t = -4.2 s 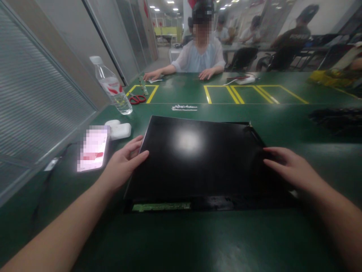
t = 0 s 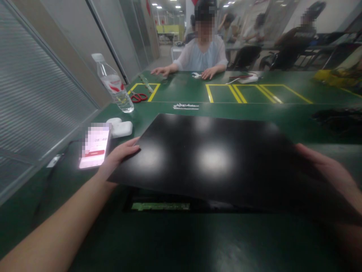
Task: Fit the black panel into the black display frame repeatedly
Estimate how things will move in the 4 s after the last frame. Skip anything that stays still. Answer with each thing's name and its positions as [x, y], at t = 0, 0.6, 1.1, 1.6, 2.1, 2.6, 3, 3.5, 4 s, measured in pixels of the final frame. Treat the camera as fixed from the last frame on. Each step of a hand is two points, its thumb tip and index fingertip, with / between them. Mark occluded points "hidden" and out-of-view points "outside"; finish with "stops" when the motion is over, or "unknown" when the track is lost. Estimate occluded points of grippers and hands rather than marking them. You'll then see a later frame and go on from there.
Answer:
black glossy panel: [219, 157] [186, 146] [191, 149] [196, 152] [198, 154] [199, 156] [200, 155] stops
left hand: [142, 145]/[149, 139] [125, 136]/[128, 126] [138, 142]/[141, 135] [146, 149]/[147, 140] [149, 154]/[144, 146] [149, 153]/[144, 147] [151, 154]/[146, 147] [151, 154]/[149, 145] [151, 154]/[151, 144]
right hand: [292, 147]/[280, 152] [291, 148]/[274, 140] [284, 149]/[275, 145] [287, 147]/[279, 146] [285, 148]/[280, 148] [281, 151]/[279, 150] [280, 152]/[278, 151] [270, 155]/[272, 155] [270, 156]/[272, 156]

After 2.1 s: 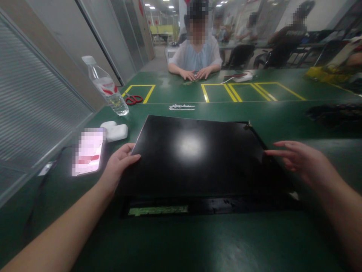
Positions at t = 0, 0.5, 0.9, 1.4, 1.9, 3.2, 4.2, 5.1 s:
black glossy panel: [195, 155] [196, 156] [198, 156] [198, 155] [199, 155] [198, 156] [200, 156] [204, 158]
left hand: [145, 157]/[140, 149] [145, 156]/[140, 151] [146, 157]/[142, 150] [147, 157]/[145, 148] [147, 157]/[147, 146] [147, 157]/[145, 139] [146, 154]/[145, 142] [150, 160]/[148, 149]
right hand: [280, 145]/[275, 146] [276, 149]/[274, 148] [275, 150]/[273, 149] [266, 153]/[268, 152] [266, 154]/[268, 154] [267, 157]/[266, 157] stops

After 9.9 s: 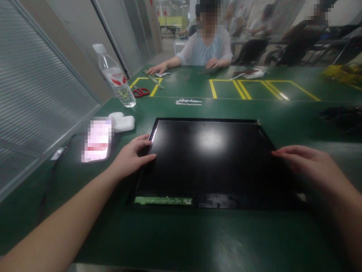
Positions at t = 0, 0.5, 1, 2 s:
left hand: [157, 155]/[154, 146] [157, 153]/[154, 147] [155, 153]/[154, 146] [151, 149]/[151, 139]

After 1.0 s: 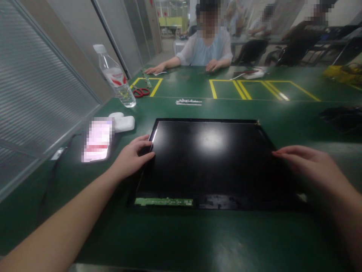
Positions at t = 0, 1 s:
left hand: [155, 154]/[154, 146] [151, 149]/[151, 139]

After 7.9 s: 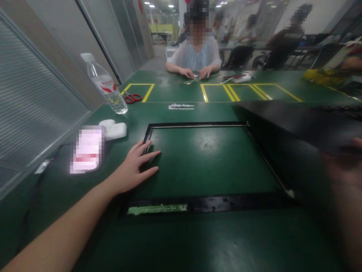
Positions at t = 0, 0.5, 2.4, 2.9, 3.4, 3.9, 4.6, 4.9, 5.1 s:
black glossy panel: hidden [312, 131] hidden [306, 132] [294, 126] [238, 142] [184, 154] [183, 154] [189, 156]
left hand: [157, 169]/[160, 152] [156, 168]/[160, 152] [157, 167]/[159, 152] [156, 168]/[160, 152] [154, 162]/[151, 141] [132, 141]/[146, 137] [125, 142]/[125, 131] [126, 141]/[131, 130] [135, 144]/[140, 135]

